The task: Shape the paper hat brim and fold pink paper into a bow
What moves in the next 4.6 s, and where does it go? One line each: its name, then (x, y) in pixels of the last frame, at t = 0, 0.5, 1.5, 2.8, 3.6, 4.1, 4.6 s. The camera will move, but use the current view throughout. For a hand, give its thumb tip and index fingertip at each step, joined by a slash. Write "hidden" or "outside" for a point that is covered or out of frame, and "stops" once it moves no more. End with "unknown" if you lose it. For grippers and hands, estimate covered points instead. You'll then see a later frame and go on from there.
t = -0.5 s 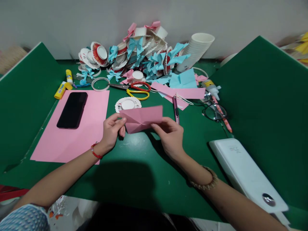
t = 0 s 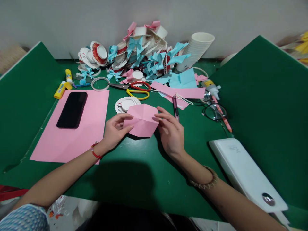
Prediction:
creased pink paper square: (142, 120) (143, 125) (144, 128) (144, 128) (143, 126) (143, 128) (141, 129)
left hand: (135, 126)/(133, 119) (135, 128)/(137, 121) (137, 131)/(138, 126) (134, 134)/(140, 132) (129, 130)/(137, 129) (129, 131)/(138, 130) (132, 134)/(139, 133)
right hand: (161, 119)/(155, 117) (146, 128)/(155, 107) (145, 129)/(151, 110) (145, 127)/(146, 114) (142, 134)/(142, 118) (151, 121)/(144, 124) (144, 130)/(144, 124)

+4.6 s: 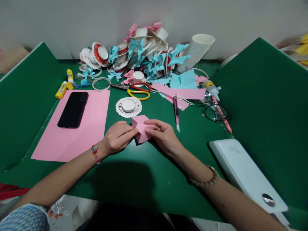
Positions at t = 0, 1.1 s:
right hand: (145, 130)/(145, 124) (145, 133)/(143, 131)

